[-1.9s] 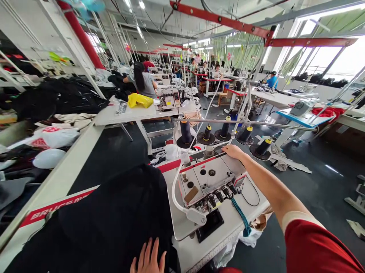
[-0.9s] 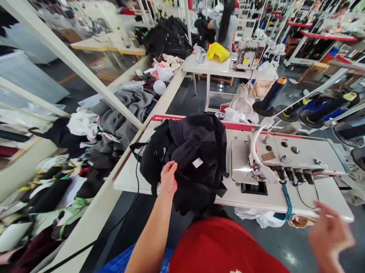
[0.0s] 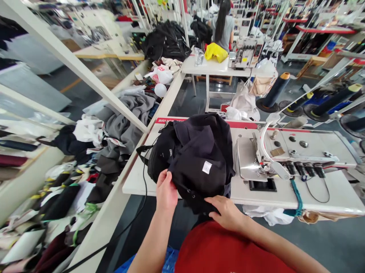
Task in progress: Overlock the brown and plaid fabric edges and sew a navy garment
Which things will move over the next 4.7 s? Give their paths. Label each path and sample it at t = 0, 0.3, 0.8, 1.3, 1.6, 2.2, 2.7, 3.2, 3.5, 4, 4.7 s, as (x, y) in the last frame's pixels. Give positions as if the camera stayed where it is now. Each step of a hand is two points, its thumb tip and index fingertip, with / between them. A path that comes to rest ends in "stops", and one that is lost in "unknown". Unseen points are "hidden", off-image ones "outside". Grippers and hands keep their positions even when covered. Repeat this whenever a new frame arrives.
navy garment: (201, 161) (200, 161) (194, 160) (186, 163) (184, 161) (182, 158) (197, 154) (198, 155) (191, 163) (196, 156) (220, 136)
left hand: (172, 170)/(170, 170) (171, 179)/(169, 180) (159, 174)/(158, 169) (127, 179)/(123, 177) (130, 181)/(127, 179) (126, 179)/(123, 176) (182, 176)/(184, 176) (179, 180)/(179, 176) (161, 178)/(159, 175) (161, 136)/(161, 134) (197, 136)/(198, 137)
right hand: (212, 213)/(204, 202) (220, 186)/(217, 180) (217, 146)/(214, 146) (202, 136)/(199, 132) (218, 157)/(221, 152) (220, 136)/(219, 138) (185, 202)/(187, 203) (193, 190)/(193, 194) (199, 167)/(194, 161) (222, 174)/(216, 171) (230, 68)/(232, 77)

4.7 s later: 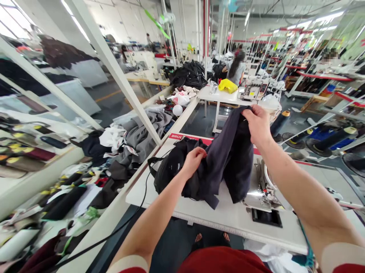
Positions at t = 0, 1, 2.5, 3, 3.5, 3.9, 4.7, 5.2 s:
navy garment: (228, 158) (208, 167) (214, 173) (212, 173) (210, 177) (211, 177) (210, 178) (214, 177)
left hand: (209, 156)/(210, 156) (176, 126)/(172, 121) (196, 173)/(195, 171) (196, 196)/(201, 184) (198, 207)/(203, 203) (201, 210)/(200, 204) (206, 229)/(208, 228) (204, 207)/(204, 209)
right hand: (241, 112)/(243, 117) (251, 143)/(249, 141) (215, 182)/(218, 173) (228, 189)/(227, 189) (232, 194)/(230, 194) (233, 205)/(232, 199) (230, 193)/(231, 196) (231, 192)/(229, 189)

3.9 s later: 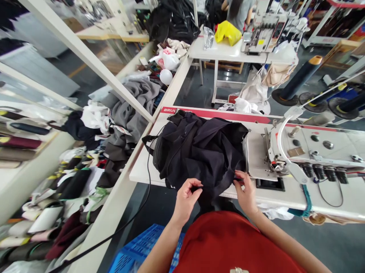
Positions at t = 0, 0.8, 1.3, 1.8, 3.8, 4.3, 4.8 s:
navy garment: (211, 154) (210, 156) (215, 154) (217, 154) (155, 41) (232, 27) (201, 151)
left hand: (201, 189)/(200, 184) (209, 207)/(210, 205) (205, 188)/(205, 189) (210, 186)/(208, 187) (149, 146)/(129, 129) (101, 114)/(113, 118) (200, 168)/(196, 158)
right hand: (237, 181)/(235, 175) (233, 170)/(234, 172) (235, 169)/(232, 165) (222, 196)/(224, 196) unknown

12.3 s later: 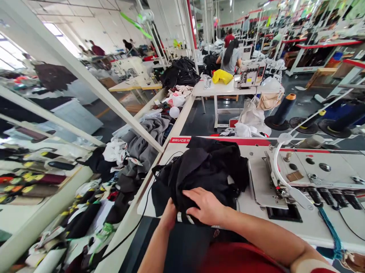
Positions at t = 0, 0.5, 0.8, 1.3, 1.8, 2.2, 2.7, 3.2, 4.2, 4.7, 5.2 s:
navy garment: (208, 174) (206, 182) (208, 181) (210, 179) (211, 177) (209, 179) (213, 176) (206, 175) (216, 133) (222, 193) (229, 187)
right hand: (186, 217)/(179, 197) (215, 197)/(213, 190) (225, 179)/(224, 180) (236, 159)/(236, 161) (213, 193)/(211, 198) (228, 158)/(227, 162) (240, 125)/(238, 128) (246, 125)/(244, 128) outside/(330, 15) (247, 182)/(248, 176) (184, 213)/(187, 212)

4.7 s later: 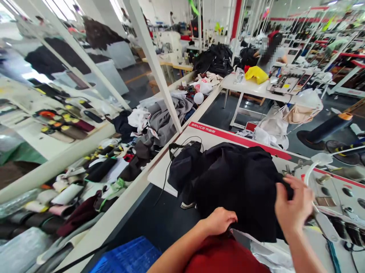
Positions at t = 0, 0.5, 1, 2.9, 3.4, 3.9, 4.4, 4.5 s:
navy garment: (240, 188) (245, 186) (238, 186) (247, 173) (247, 178) (253, 176) (238, 170) (239, 165)
right hand: (277, 186)/(279, 181) (194, 193)/(197, 193) (229, 200)/(227, 194) unknown

